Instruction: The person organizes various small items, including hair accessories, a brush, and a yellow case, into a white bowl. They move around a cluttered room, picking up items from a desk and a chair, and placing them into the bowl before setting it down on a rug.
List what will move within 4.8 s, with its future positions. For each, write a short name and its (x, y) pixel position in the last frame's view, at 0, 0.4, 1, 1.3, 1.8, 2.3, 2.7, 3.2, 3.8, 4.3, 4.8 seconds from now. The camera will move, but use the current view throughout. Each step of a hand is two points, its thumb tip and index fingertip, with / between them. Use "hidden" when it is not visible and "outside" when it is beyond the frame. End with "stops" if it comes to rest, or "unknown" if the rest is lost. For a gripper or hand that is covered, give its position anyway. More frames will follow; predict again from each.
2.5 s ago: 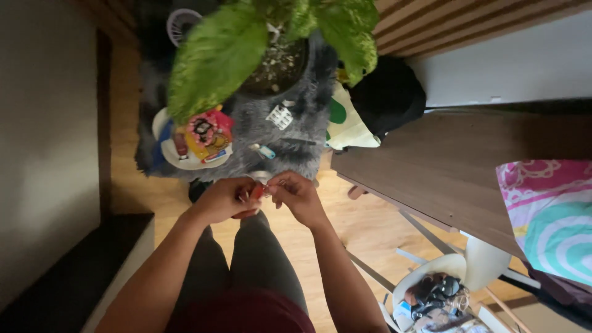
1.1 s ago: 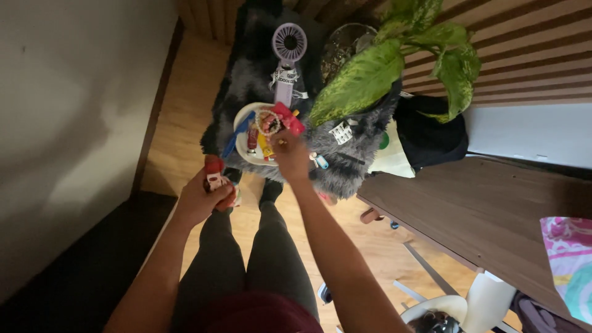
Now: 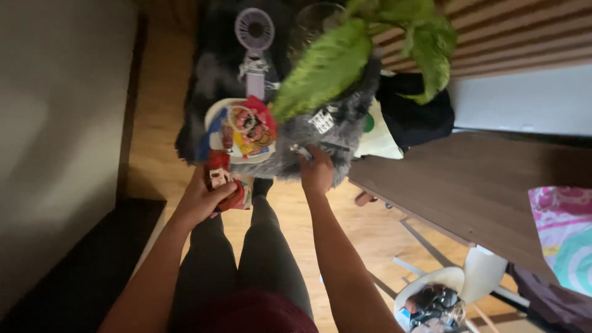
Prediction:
red snack wrapper: (225, 182) (243, 188) (241, 192) (241, 190) (240, 193) (264, 206) (294, 214) (291, 212) (287, 208) (293, 198) (293, 261)
key with blue tag: (302, 152) (293, 157) (294, 138) (285, 149) (287, 145) (267, 165) stops
thin black pencil: (336, 146) (336, 146) (336, 146) (336, 146) (336, 146) (336, 146) (336, 146) (336, 146) (312, 163) (314, 175) hidden
left hand: (237, 192)/(220, 168) (252, 197)/(240, 179) (250, 196)/(239, 181) (248, 200)/(237, 183) (249, 203)/(236, 186) (272, 208)/(261, 196) (306, 223)/(289, 202) (302, 215)/(286, 206) (294, 209)/(283, 212) (301, 201)/(288, 192) (286, 270)/(275, 255)
right hand: (299, 156)/(308, 148) (290, 162)/(295, 162) (292, 139)/(291, 141) (284, 151)/(284, 146) (285, 161)/(289, 151) (296, 199)/(299, 195) (334, 228)/(337, 226) (343, 228)/(345, 224) (313, 171)/(308, 160) (316, 185)/(312, 178) (308, 273)/(316, 273)

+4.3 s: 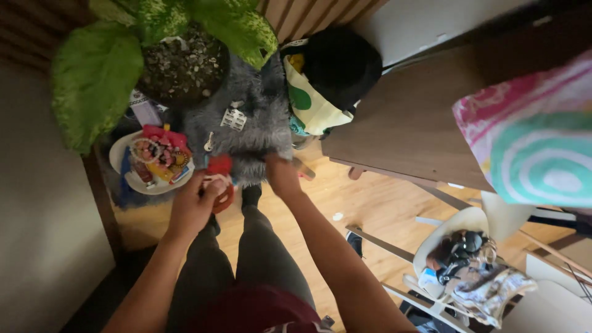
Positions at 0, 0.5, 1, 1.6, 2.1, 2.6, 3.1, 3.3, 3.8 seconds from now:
red snack wrapper: (219, 183) (227, 244) (171, 244) (168, 235) (84, 191) (95, 146) (104, 144) stops
key with blue tag: (208, 150) (208, 150) (208, 150) (208, 150) (208, 150) (209, 136) (210, 123) (210, 118) (161, 131)
thin black pencil: (250, 156) hidden hidden (169, 214) (143, 147) (127, 125) stops
long blue hair clip: (125, 173) (125, 173) (125, 173) (125, 173) (125, 173) (125, 173) (103, 118) (102, 122) (114, 131)
left hand: (224, 185)/(216, 179) (227, 255)/(216, 242) (178, 256)/(172, 255) (174, 240)/(174, 239) (95, 177)/(104, 194) (92, 139)/(94, 139) (104, 131)/(95, 138) (104, 130)/(100, 139) (105, 133)/(103, 138)
right hand: (267, 167)/(263, 160) (238, 254)/(242, 253) (204, 233)/(208, 227) (178, 211)/(184, 204) (148, 137)/(151, 131) (174, 108)/(178, 106) (196, 122)/(213, 121) (201, 123)/(213, 121) (164, 130)/(167, 125)

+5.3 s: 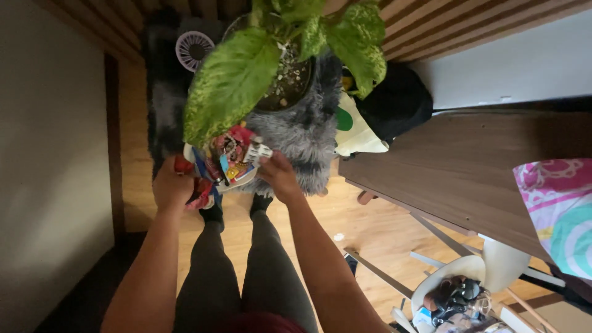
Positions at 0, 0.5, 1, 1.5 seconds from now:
red snack wrapper: (194, 183) (192, 170) (231, 161) (266, 153)
silver pill blister pack: (259, 154) (258, 159) (311, 168) (304, 164)
white bowl of small items: (225, 160) (227, 165) (278, 162) (277, 162)
left hand: (188, 174)/(188, 167) (193, 174)/(189, 177) (255, 164)/(255, 166) (265, 168)/(266, 154)
right hand: (263, 159)/(268, 158) (264, 166)/(271, 167) (320, 175)/(327, 176) (324, 171)/(327, 168)

